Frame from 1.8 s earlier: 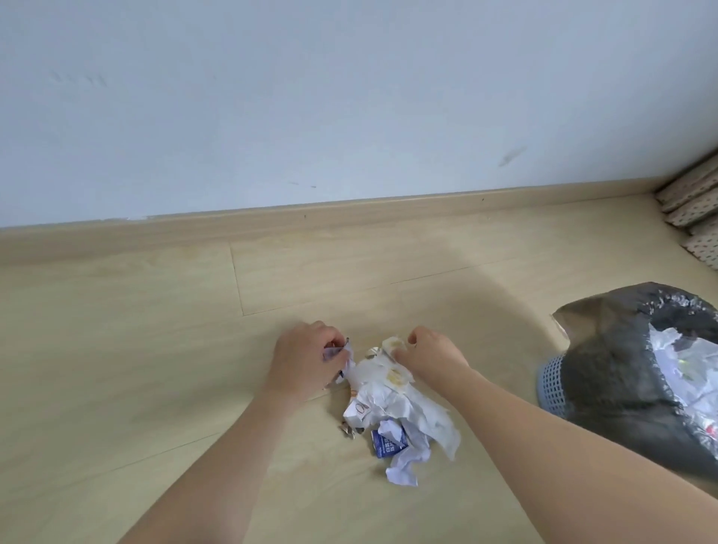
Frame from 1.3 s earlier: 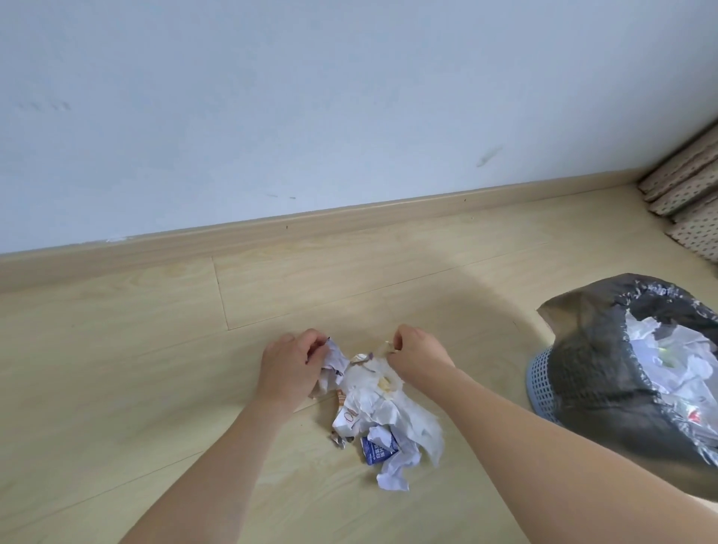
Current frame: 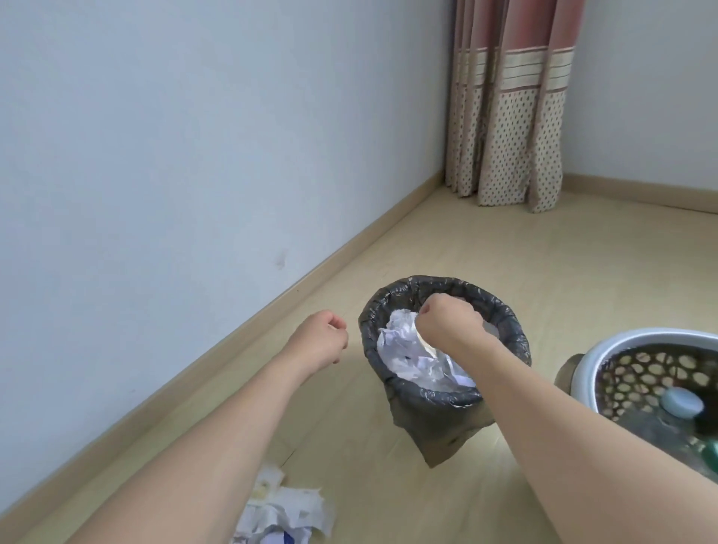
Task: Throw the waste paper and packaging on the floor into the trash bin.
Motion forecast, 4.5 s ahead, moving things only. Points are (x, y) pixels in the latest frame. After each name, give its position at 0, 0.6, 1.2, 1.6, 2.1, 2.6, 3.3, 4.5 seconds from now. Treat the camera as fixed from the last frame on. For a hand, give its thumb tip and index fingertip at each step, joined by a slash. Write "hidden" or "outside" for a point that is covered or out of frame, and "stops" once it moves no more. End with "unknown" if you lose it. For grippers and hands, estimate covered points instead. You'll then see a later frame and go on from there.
thin white tissue piece: hidden (206, 504) (204, 490) (203, 493) (267, 390) (404, 338) hidden hidden
small white tissue scrap: hidden (249, 474) (256, 470) (254, 442) (343, 346) hidden hidden hidden
small white tissue scrap: hidden hidden hidden hidden hidden hidden (225, 507) (210, 497)
left hand: (339, 335)/(346, 330) (191, 499)/(188, 492) (192, 502)/(194, 500) (190, 505)/(196, 502) (256, 390)/(258, 394) (386, 343)/(397, 335) (203, 501)/(207, 496) (202, 506)/(210, 500)
right hand: (433, 322)/(427, 328) (273, 464)/(272, 465) (268, 472)/(270, 473) (260, 443)/(267, 450) (353, 339)/(357, 352) (455, 325)/(452, 328) (263, 471)/(253, 470) (267, 471)/(267, 471)

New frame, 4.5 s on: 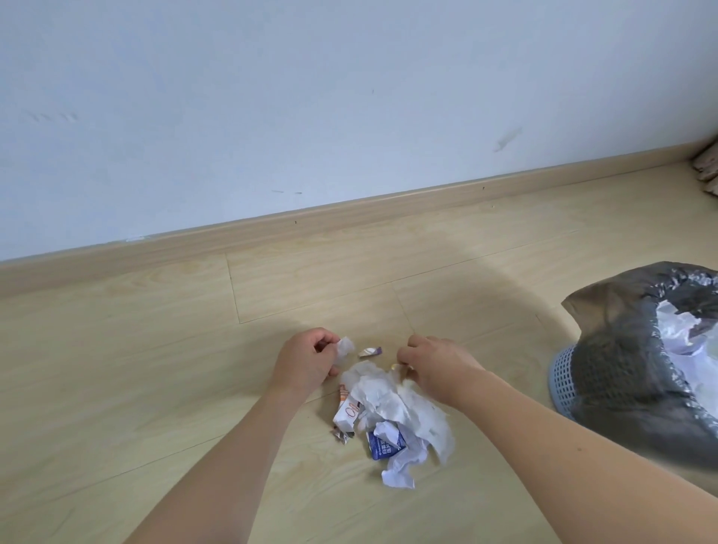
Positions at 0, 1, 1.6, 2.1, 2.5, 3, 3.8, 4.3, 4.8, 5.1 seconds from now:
small white tissue scrap: (343, 349) outside hidden hidden hidden hidden hidden hidden hidden hidden
pale yellow wrapper: (398, 369) outside hidden hidden hidden hidden hidden hidden hidden hidden
small purple foil wrapper: (370, 352) (370, 352) (370, 352) (370, 352) (373, 350) (392, 311) outside hidden hidden hidden
large white tissue: (404, 408) (404, 408) (404, 408) (404, 408) (382, 399) (459, 379) outside outside stops
white tissue strip: hidden hidden hidden hidden hidden (424, 369) (424, 369) (424, 369) (424, 369) (425, 344)
left hand: (329, 349)/(340, 350) outside (463, 279)/(468, 284) (385, 351)/(375, 353) (375, 356)/(369, 353) (395, 311)/(390, 316) outside outside (402, 316)/(406, 318) (399, 343)/(393, 336)
right hand: (406, 362)/(400, 359) outside (684, 339)/(657, 314) (433, 385)/(430, 380) (408, 383)/(400, 387) (496, 345)/(490, 349) outside outside (494, 365)/(475, 349) (429, 433)/(436, 421)

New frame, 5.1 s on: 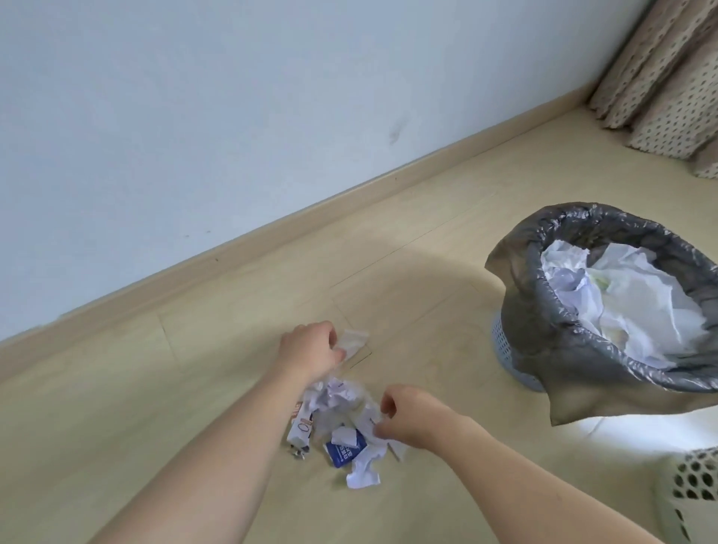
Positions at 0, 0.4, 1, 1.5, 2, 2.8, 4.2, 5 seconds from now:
white tissue strip: (351, 343) (345, 345) (488, 235) (706, 288) hidden hidden hidden hidden
folded white paper scrap: (372, 422) (375, 412) (503, 287) hidden hidden hidden hidden hidden
twisted white paper strip: (365, 468) (365, 468) (365, 468) (365, 468) (365, 468) (379, 439) (605, 298) (605, 298)
flat white tissue scrap: (398, 449) (398, 449) (398, 449) (398, 449) (398, 449) (419, 401) hidden hidden
tiny white paper scrap: (344, 436) (344, 436) (344, 436) (344, 436) (344, 436) (344, 436) (344, 436) (362, 345)
white and yellow wrapper: hidden hidden (367, 420) (367, 420) (367, 420) (367, 420) (367, 420) (412, 358)
left hand: (340, 349)/(333, 344) (332, 347)/(331, 353) (424, 240)/(423, 244) (587, 261)/(593, 266) (383, 352)/(393, 355) (377, 414)/(372, 422) (328, 404)/(332, 402) (364, 347)/(351, 361)
right hand: (379, 425)/(386, 412) (388, 404)/(386, 410) (529, 281)/(523, 294) (698, 308)/(708, 312) (442, 381)/(431, 365) (425, 395)/(430, 397) (392, 395)/(391, 385) (428, 355)/(432, 359)

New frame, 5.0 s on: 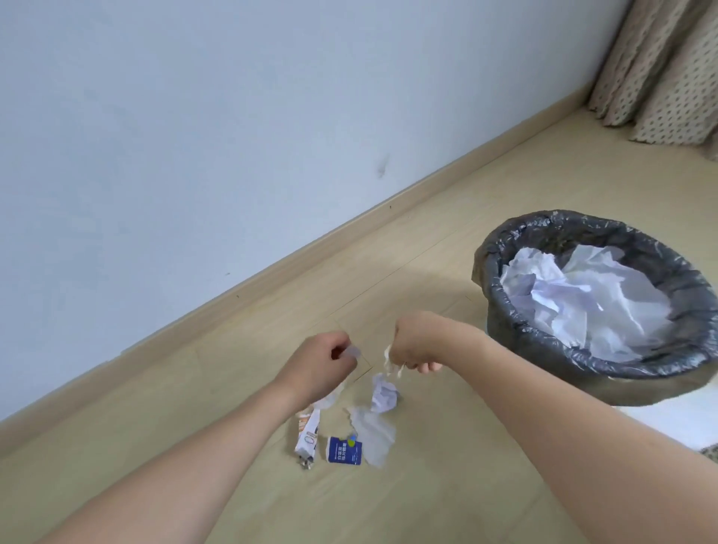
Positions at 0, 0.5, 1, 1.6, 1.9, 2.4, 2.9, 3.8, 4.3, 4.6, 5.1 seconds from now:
tiny white paper scrap: (350, 352) (555, 236) hidden hidden hidden hidden hidden hidden hidden hidden hidden
white and yellow wrapper: (392, 361) (613, 265) (625, 345) hidden hidden hidden hidden hidden hidden hidden hidden
small translucent tissue scrap: hidden (558, 448) (558, 448) (469, 468) (437, 474) hidden hidden hidden hidden hidden hidden
blue packet: (344, 451) (344, 451) (344, 451) (344, 451) (354, 451) (454, 288) (558, 294) stops
medium white tissue: (374, 433) (374, 433) (374, 433) (374, 433) (374, 433) (374, 433) (374, 433) (378, 427) (402, 356) (434, 358) (404, 391)
left hand: (351, 354)/(339, 366) (559, 238)/(550, 253) (392, 330)/(400, 328) (340, 436)/(344, 416) (337, 442)/(337, 444) (442, 289)/(439, 285) (468, 262)/(474, 262) (341, 421)/(341, 429) (345, 371)/(351, 381) (366, 431)/(354, 420) (345, 417)/(336, 421)
right hand: (406, 357)/(406, 360) (617, 256)/(627, 266) (472, 336)/(458, 323) (483, 458)/(471, 442) (446, 440)/(429, 443) (557, 235)/(529, 232) (616, 255)/(591, 245) (393, 436)/(391, 444) (425, 361)/(435, 383) (462, 365)/(477, 394) (433, 399)/(441, 426)

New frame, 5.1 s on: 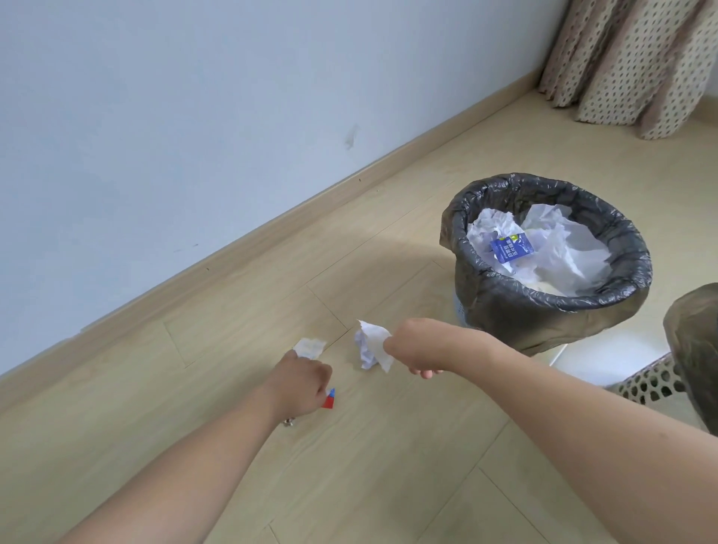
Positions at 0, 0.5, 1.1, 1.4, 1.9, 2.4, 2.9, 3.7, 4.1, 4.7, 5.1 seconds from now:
medium white tissue: (378, 343) (375, 323) (547, 231) (552, 250) hidden hidden hidden hidden hidden hidden hidden
small red and blue wrapper: (329, 398) (331, 400) (331, 400) (331, 400) (331, 400) (338, 398) (347, 299) (536, 274) stops
small crumpled paper ball: (365, 351) (365, 351) (365, 351) (365, 351) (365, 351) (365, 349) (379, 267) (500, 239) (563, 225) stops
white and orange wrapper: (288, 401) (288, 401) (288, 401) (288, 401) (288, 401) (288, 401) (288, 401) (288, 401) (288, 401) (291, 386) (318, 382)
left hand: (323, 380)/(314, 385) (315, 369)/(312, 375) (489, 213)/(487, 221) (495, 218)/(505, 226) (338, 335)/(337, 337) (331, 392)/(319, 396) (347, 297)/(347, 304) (439, 198)/(457, 207) (260, 337)/(269, 340) (277, 383)/(276, 387) (309, 366)/(305, 378)
right hand: (405, 347)/(413, 368) (396, 325)/(408, 342) (576, 254)/(564, 247) (591, 250)/(584, 239) (393, 319)/(388, 309) (369, 352)/(373, 345) (381, 264)/(390, 268) (551, 180)/(544, 170) (320, 356)/(322, 361) (293, 404)/(298, 410) (323, 396)/(325, 398)

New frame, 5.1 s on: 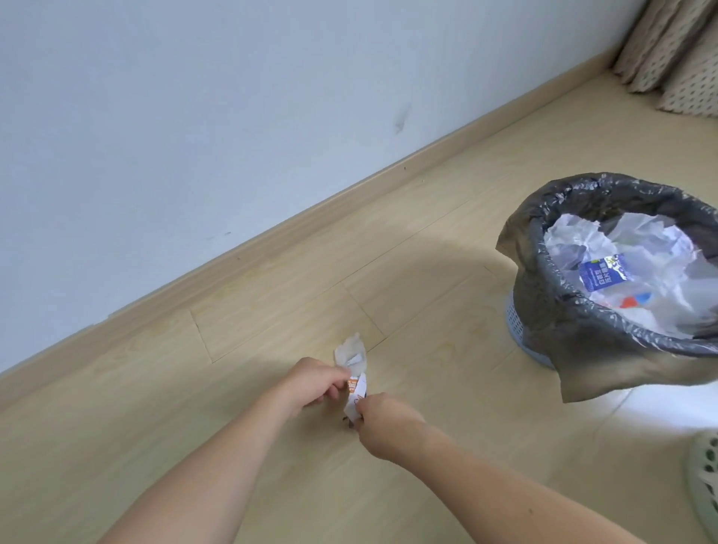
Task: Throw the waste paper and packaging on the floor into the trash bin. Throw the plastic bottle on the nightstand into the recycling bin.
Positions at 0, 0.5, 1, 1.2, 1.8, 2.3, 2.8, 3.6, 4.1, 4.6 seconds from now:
white and orange wrapper: (356, 394) (402, 390) (434, 344) (488, 256) (717, 233) (658, 254) (670, 248) (670, 248) hidden hidden
wrinkled white tissue piece: (350, 353) (357, 362) (369, 340) (404, 273) (599, 230) (581, 260) hidden hidden hidden hidden
left hand: (347, 376)/(342, 390) (342, 359)/(344, 361) (355, 339)/(354, 348) (397, 270)/(394, 281) (607, 236)/(618, 242) (582, 267)/(581, 254) (592, 242)/(601, 233) unknown
right hand: (362, 413)/(362, 413) (408, 393)/(418, 408) (436, 344)/(450, 370) (496, 249)/(501, 274) (714, 267)/(697, 252) (657, 292)/(643, 272) (676, 290)/(671, 272) unknown

